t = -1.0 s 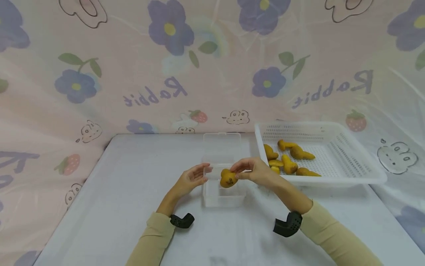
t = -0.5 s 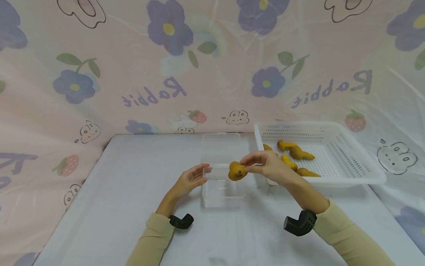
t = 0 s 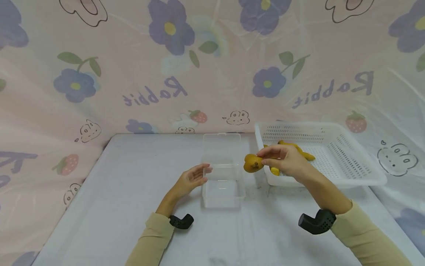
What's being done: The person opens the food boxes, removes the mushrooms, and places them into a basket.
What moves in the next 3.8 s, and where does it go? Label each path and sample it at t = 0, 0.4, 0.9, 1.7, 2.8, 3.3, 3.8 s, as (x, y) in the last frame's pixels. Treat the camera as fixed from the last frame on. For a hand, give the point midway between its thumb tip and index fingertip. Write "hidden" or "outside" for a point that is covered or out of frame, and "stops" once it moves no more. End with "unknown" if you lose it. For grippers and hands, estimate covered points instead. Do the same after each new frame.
yellow-brown mushroom with dark spot: (253, 163) (264, 158) (277, 152) (296, 149) hidden hidden (322, 168)
right hand: (261, 159) (273, 155) (286, 149) (306, 145) unknown

